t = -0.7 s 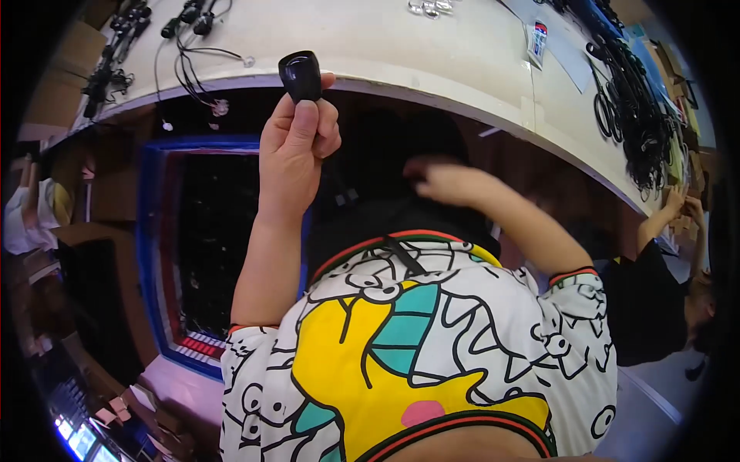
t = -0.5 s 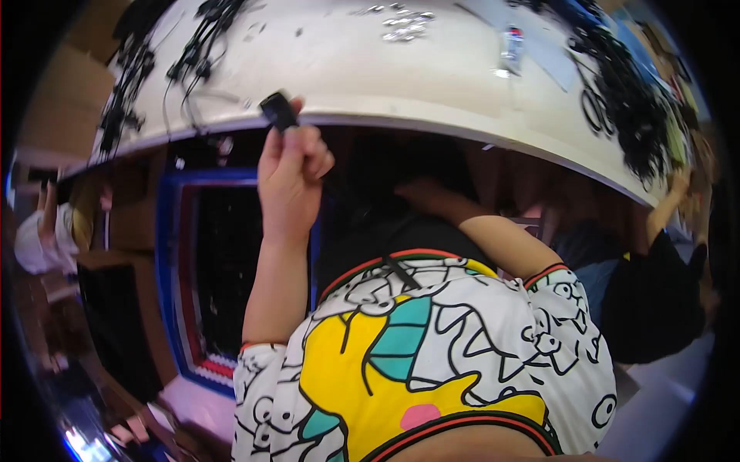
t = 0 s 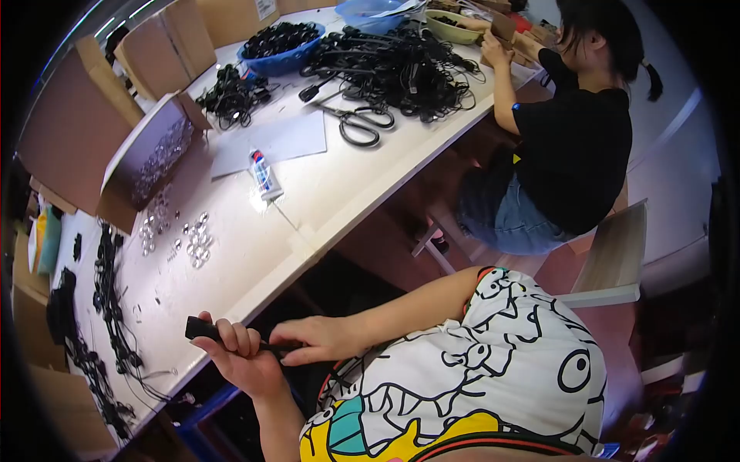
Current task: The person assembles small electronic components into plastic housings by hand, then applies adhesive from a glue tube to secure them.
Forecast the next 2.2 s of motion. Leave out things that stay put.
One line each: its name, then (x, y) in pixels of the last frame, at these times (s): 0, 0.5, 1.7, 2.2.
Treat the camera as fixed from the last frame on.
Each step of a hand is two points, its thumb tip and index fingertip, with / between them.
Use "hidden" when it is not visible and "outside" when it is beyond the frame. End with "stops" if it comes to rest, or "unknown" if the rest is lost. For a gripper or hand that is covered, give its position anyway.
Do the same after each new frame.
black gooseneck lamp with cord: (245, 341) (357, 48) hidden hidden
black gooseneck lamp with cord: hidden hidden (95, 312) (63, 370)
left hand: (196, 343)/(205, 310) (232, 305)/(218, 282) (100, 314)/(98, 322) (57, 371)/(62, 362)
right hand: (290, 358)/(282, 348) (363, 54)/(363, 42) (213, 308)/(205, 312) (217, 290)/(207, 295)

